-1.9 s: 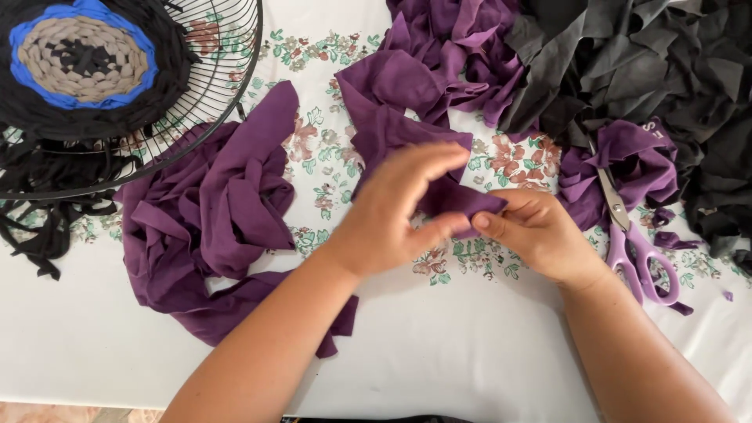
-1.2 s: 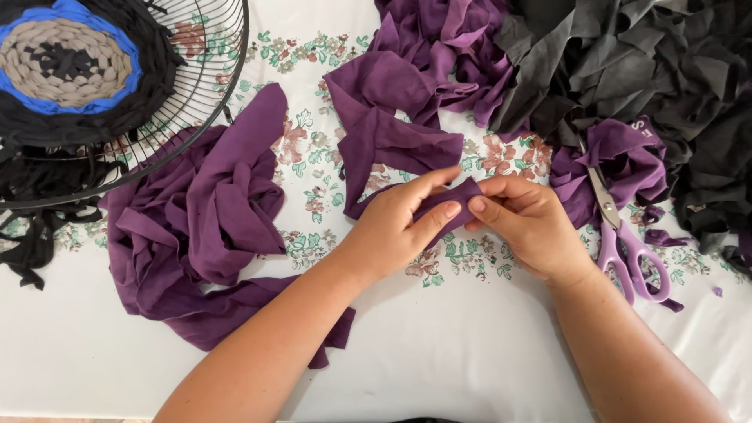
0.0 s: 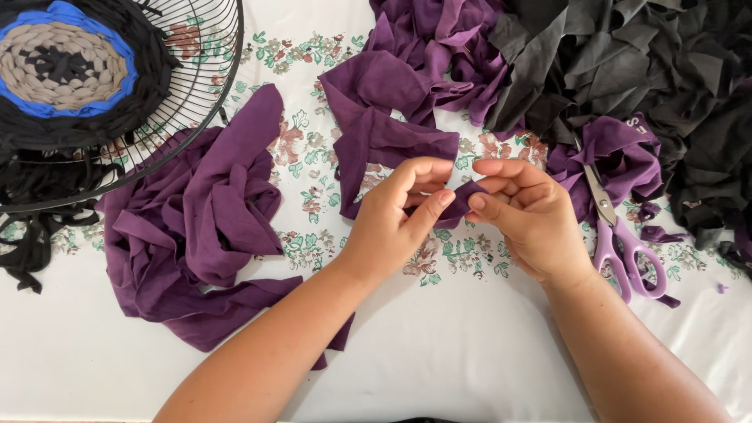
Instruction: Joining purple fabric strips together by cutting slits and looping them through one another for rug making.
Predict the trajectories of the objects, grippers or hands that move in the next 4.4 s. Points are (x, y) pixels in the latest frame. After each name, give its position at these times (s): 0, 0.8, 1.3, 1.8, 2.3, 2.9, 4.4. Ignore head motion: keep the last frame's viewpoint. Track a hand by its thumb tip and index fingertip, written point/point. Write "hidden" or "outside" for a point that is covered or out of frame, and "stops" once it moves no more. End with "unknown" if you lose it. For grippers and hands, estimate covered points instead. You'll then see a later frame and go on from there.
purple fabric strip: (371, 141) (420, 148) (367, 144) (345, 152) (340, 156) (358, 135) (390, 127)
lilac-handled scissors: (606, 211) (606, 211) (606, 211) (603, 216) (501, 204) (508, 198) (431, 217)
left hand: (450, 194)/(449, 169) (405, 189)/(409, 172) (466, 208)/(450, 163) (421, 174)/(410, 157) (421, 169)/(408, 140) (399, 152)/(408, 134) (385, 147)/(365, 92)
right hand: (480, 198)/(479, 167) (548, 154)/(572, 139) (491, 194)/(517, 162) (594, 230)/(619, 203) (505, 205)/(517, 178) (543, 230)/(548, 224) (442, 272)/(448, 267)

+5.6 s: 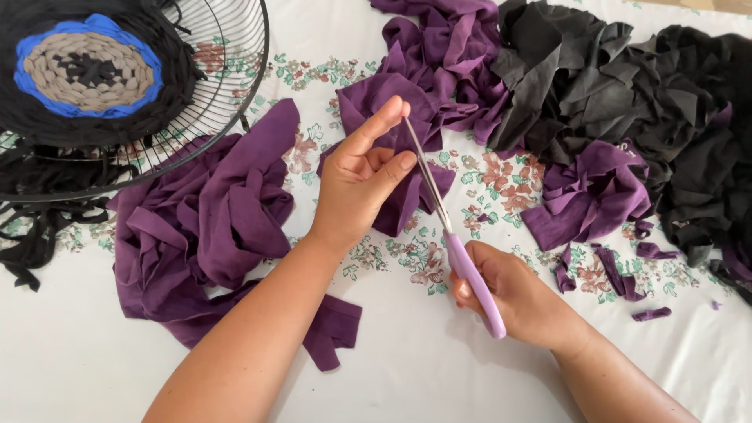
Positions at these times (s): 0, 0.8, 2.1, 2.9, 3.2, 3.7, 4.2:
purple fabric strip: (388, 141) (399, 169) (374, 164) (376, 166) (376, 162) (378, 162) (381, 131)
lilac-handled scissors: (445, 223) (446, 219) (566, 170) (589, 187) (562, 185) (549, 191) (467, 198)
left hand: (411, 165)/(395, 104) (401, 148)/(391, 113) (486, 243)/(467, 200) (479, 236)/(464, 194) (475, 231)/(459, 193) (474, 223)/(457, 184) (427, 178)/(401, 150)
right hand: (451, 291)/(457, 289) (455, 278)/(458, 278) (505, 244)/(508, 215) (503, 234)/(526, 222) (487, 237)/(509, 219) (485, 243)/(496, 227) (472, 252)/(512, 214)

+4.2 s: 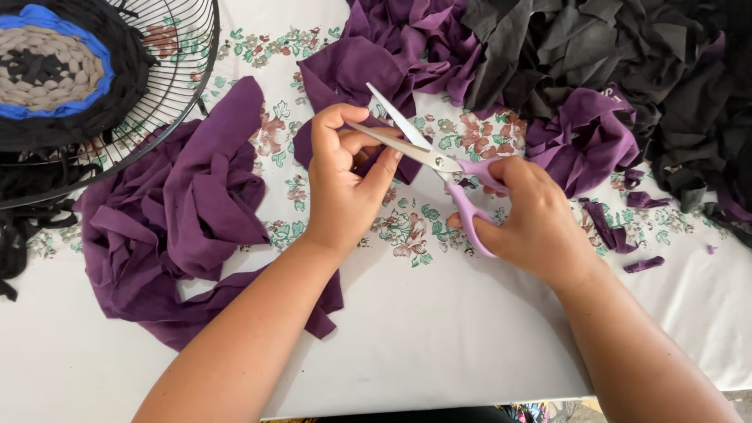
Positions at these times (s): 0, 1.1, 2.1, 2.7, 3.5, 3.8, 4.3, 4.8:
purple fabric strip: (341, 100) (358, 124) (485, 154) (586, 145) (426, 256) (408, 285) (437, 311) (436, 313)
lilac-handled scissors: (442, 163) (466, 139) (510, 111) stops
left hand: (397, 147)/(365, 119) (406, 151)/(339, 77) (306, 91)/(300, 78) (403, 172)/(407, 144) (390, 140)/(405, 128) (391, 143)/(401, 112) (470, 219)/(475, 193) (458, 196)/(451, 191)
right hand: (453, 220)/(491, 176) (471, 200)/(496, 190) outside (703, 122)/(683, 137) (463, 305)/(439, 293) (474, 324)/(440, 304) (506, 192)/(496, 171) (485, 193)/(482, 178)

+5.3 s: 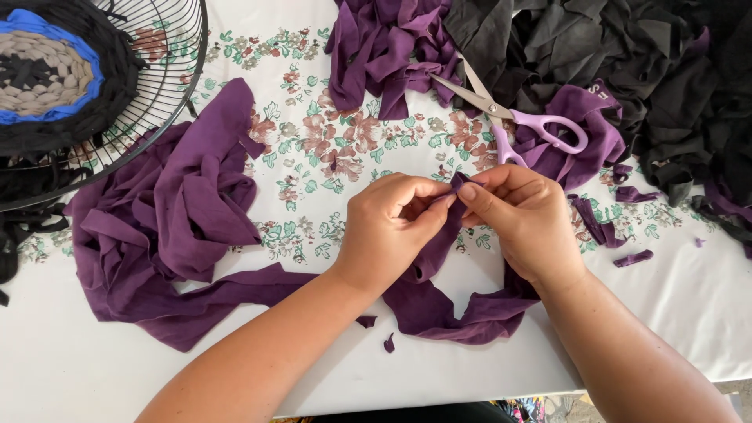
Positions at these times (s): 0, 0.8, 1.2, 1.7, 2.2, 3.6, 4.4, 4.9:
purple fabric strip: (423, 311) (421, 312) (420, 308) (420, 310) (412, 305) (409, 296) stops
lilac-handled scissors: (495, 110) (495, 110) (495, 110) (495, 110) (506, 115) (406, 182) stops
left hand: (444, 201)/(442, 192) (440, 184)/(441, 153) (438, 195)/(437, 162) (401, 160)/(409, 146) (363, 132)/(364, 114) (340, 111)/(322, 74) (371, 131)/(349, 84) (377, 133)/(354, 83)
right hand: (470, 190)/(469, 186) (488, 183)/(475, 174) (490, 174)/(478, 166) (522, 160)/(528, 140) (538, 168)/(552, 161) (427, 243)/(432, 235) (419, 244)/(433, 250) (418, 240)/(430, 247)

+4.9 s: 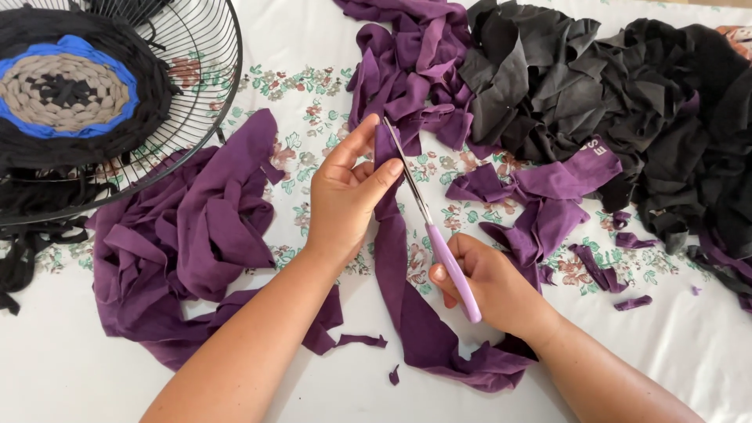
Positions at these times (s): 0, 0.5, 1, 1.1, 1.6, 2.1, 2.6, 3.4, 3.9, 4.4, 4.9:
purple fabric strip: (417, 327) (417, 324) (418, 327) (417, 328) (418, 324) (418, 327) (416, 324) (418, 323) (431, 334) (427, 330) (422, 327)
lilac-handled scissors: (425, 215) (425, 216) (424, 218) (425, 218) (427, 218) (435, 215) (434, 216) (446, 215) (545, 161) (457, 184) (428, 211)
left hand: (397, 167)/(378, 120) (389, 164)/(375, 140) (374, 155)/(351, 129) (375, 155)/(353, 135) (386, 163)/(361, 144) (384, 161)/(362, 140) (373, 151)/(351, 135) (389, 166)/(368, 142) (466, 242)/(447, 193) (390, 167)/(391, 143) (393, 164)/(380, 124)
right hand: (429, 270)/(440, 277) (428, 272)/(441, 277) (429, 271)/(447, 277) (430, 272)/(448, 278) (435, 272)/(446, 279) (441, 268)/(452, 273) (441, 271)/(455, 276) (455, 266)/(475, 271) (480, 237)/(492, 211) (456, 245)/(454, 239) (435, 272)/(433, 265)

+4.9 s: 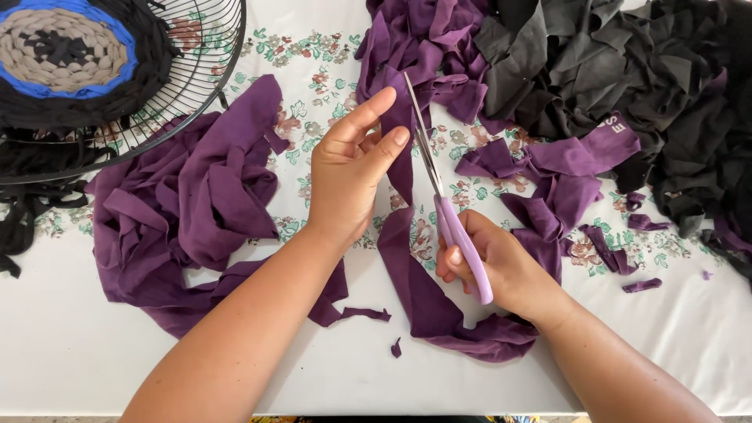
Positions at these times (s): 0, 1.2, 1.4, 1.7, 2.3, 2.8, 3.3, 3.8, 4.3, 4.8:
purple fabric strip: (429, 305) (428, 306) (428, 306) (428, 309) (428, 308) (437, 316) (439, 320) (446, 318) (455, 322) (443, 300)
lilac-handled scissors: (438, 188) (437, 188) (439, 187) (439, 188) (475, 163) (580, 111) (575, 131) stops
left hand: (404, 137)/(391, 94) (416, 146)/(399, 96) (418, 146)/(400, 95) (418, 146)/(399, 93) (419, 153)/(405, 102) (408, 148)/(406, 117) (409, 152)/(411, 128) (431, 172)/(436, 169) (497, 259)/(492, 207) (433, 187)/(442, 181)
right hand: (444, 250)/(440, 244) (438, 246)/(445, 254) (438, 243)/(445, 254) (436, 242)/(444, 252) (467, 214)/(455, 232) (565, 170)/(624, 146) (617, 154)/(627, 148) (528, 248)/(546, 239) (506, 216)/(524, 197) (474, 252)/(466, 211)

